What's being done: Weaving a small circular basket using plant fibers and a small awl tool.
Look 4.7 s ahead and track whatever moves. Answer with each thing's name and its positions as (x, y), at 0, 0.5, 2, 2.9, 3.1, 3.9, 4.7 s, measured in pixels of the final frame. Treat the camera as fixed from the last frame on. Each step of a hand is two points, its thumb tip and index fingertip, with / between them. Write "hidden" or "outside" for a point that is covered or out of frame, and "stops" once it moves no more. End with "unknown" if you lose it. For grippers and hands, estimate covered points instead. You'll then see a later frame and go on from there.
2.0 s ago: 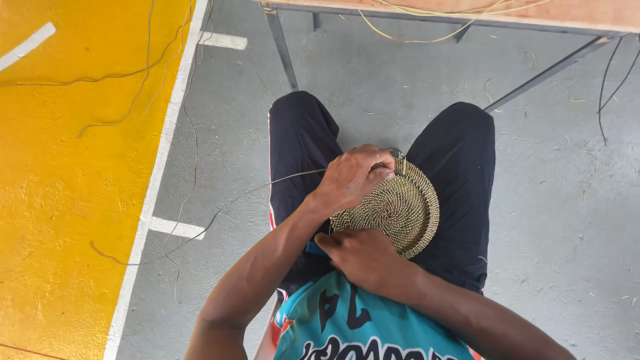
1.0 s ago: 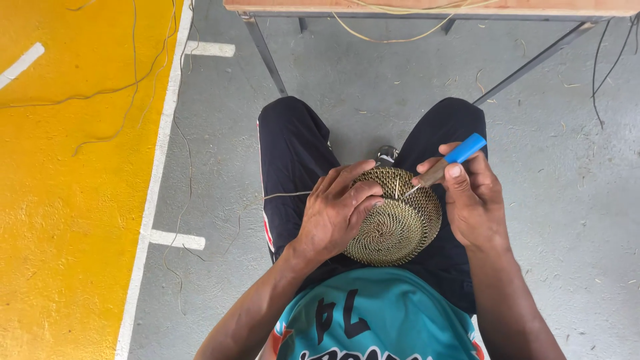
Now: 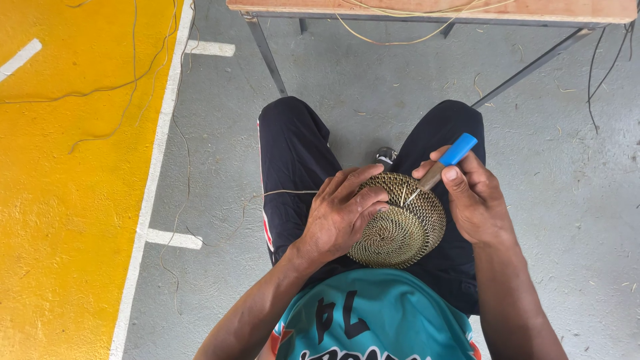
round woven basket: (393, 220) (393, 220) (381, 218) (382, 218) (382, 219) (383, 220) (381, 213)
blue-handled awl: (444, 165) (442, 167) (425, 175) (424, 173) (423, 174) (435, 164) (435, 164)
left hand: (384, 210)/(383, 197) (387, 208)/(383, 195) (381, 194)/(375, 183) (379, 197)/(375, 186) (378, 198)/(374, 186) (383, 196)/(372, 180) (377, 192)/(348, 193)
right hand: (451, 170)/(435, 156) (442, 172)/(430, 161) (445, 168)/(436, 158) (436, 173)/(426, 163) (435, 174)/(426, 165) (406, 205)/(420, 195) (402, 199)/(415, 198)

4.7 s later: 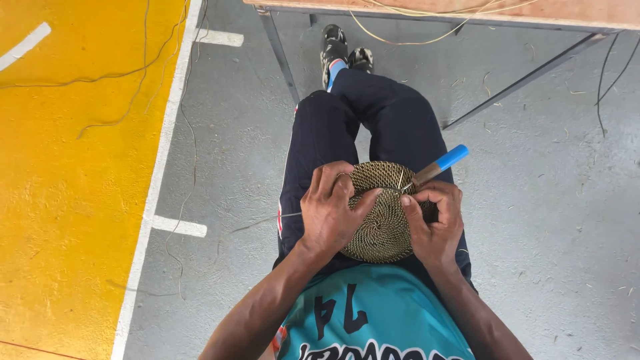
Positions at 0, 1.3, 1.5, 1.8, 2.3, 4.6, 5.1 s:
pale plant fiber strand: hidden hidden hidden hidden hidden (345, 148) (334, 194)
left hand: (378, 191)/(350, 191) (375, 185)/(379, 174) (378, 187)/(379, 179) (375, 186)/(375, 178) (375, 188)/(371, 173) (371, 151)/(368, 138) (370, 177)/(374, 178)
right hand: (402, 198)/(416, 197) (404, 175)/(408, 165) (399, 190)/(400, 181) (396, 176)/(398, 173) (412, 28)/(417, 19) (404, 120)/(400, 110) outside

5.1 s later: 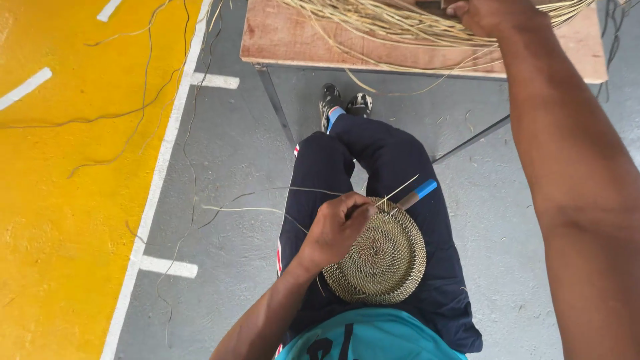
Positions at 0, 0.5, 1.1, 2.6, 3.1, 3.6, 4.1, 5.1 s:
pale plant fiber strand: (335, 226) (341, 235) (353, 234) (372, 238) (376, 242) (376, 243) (377, 244) (400, 231)
small brown-handled knife: (444, 5) (440, 86) (433, 215) (455, 211) (457, 214) (464, 214) (467, 215) (482, 229)
left hand: (370, 209)/(373, 210) (372, 214)/(377, 217) (390, 211)/(393, 224) (413, 216)/(415, 224) (417, 225)/(418, 235) (414, 231)/(412, 240) (411, 233)/(408, 243) (405, 232)/(399, 238)

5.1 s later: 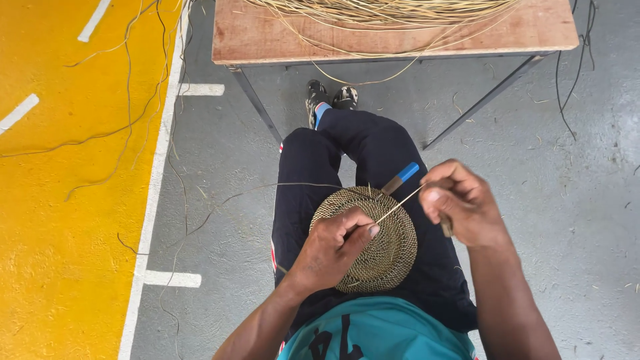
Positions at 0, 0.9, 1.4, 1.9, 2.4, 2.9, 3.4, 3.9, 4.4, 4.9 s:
round woven basket: (365, 240) (365, 240) (365, 240) (365, 240) (365, 240) (358, 242) (358, 244) (349, 232) stops
blue-handled awl: (398, 179) (398, 179) (398, 179) (398, 179) (398, 179) (386, 196) (394, 196) (366, 290) stops
pale plant fiber strand: (370, 228) (355, 228) (337, 223) (329, 204) (353, 187) (325, 198) (332, 200) (314, 259) (378, 258) (373, 260)
small brown-handled knife: (444, 219) (386, 210) (428, 35) hidden hidden hidden hidden hidden hidden hidden
left hand: (373, 229)/(367, 235) (357, 232)/(354, 241) (335, 228)/(335, 232) (327, 209)/(326, 205) (354, 198)/(348, 191) (367, 224)/(368, 214) (366, 217)/(362, 205) (356, 202)/(352, 194) (349, 209)/(346, 200) (348, 210)/(345, 201)
right hand: (435, 192)/(430, 183) (377, 219)/(373, 208) (414, 41)/(423, 25) unknown

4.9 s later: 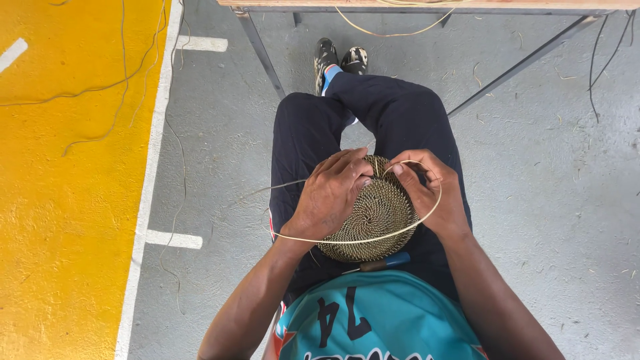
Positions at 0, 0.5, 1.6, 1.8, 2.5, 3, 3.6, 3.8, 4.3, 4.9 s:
pale plant fiber strand: (390, 235) (363, 185) (373, 175) (378, 162) (383, 200) (379, 164) (381, 163) (390, 201) (420, 229) (419, 234)
left hand: (369, 181)/(366, 172) (370, 180)/(367, 171) (364, 174)/(370, 164) (360, 174)/(366, 166) (362, 178)/(369, 170) (366, 172)/(362, 165) (366, 176)/(362, 168) (364, 183)/(369, 172) (362, 188)/(377, 171) (359, 190)/(376, 170)
right hand: (398, 166)/(396, 161) (398, 166)/(393, 164) (357, 235)/(353, 229) (355, 237)/(355, 205) (411, 141)/(422, 115) (410, 156)/(409, 151) (439, 141)/(440, 136) (428, 149)/(426, 143) (402, 158)/(407, 149) (401, 163)/(405, 154)

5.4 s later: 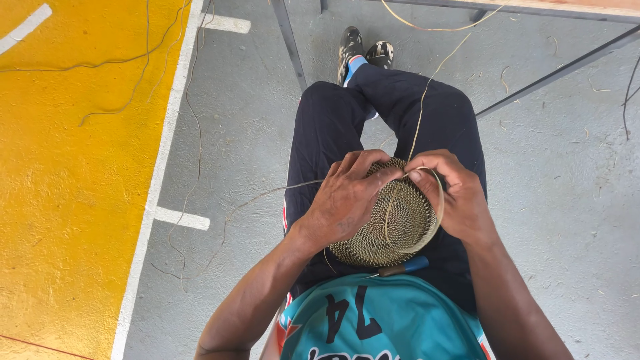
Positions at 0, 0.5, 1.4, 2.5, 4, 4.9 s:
pale plant fiber strand: (420, 245) (431, 255) (436, 243) (419, 257) (423, 270) (427, 245)
left hand: (373, 191)/(398, 170) (372, 191)/(395, 170) (370, 190)/(394, 169) (386, 194)/(387, 178) (375, 192)/(393, 171) (383, 188)/(385, 176)

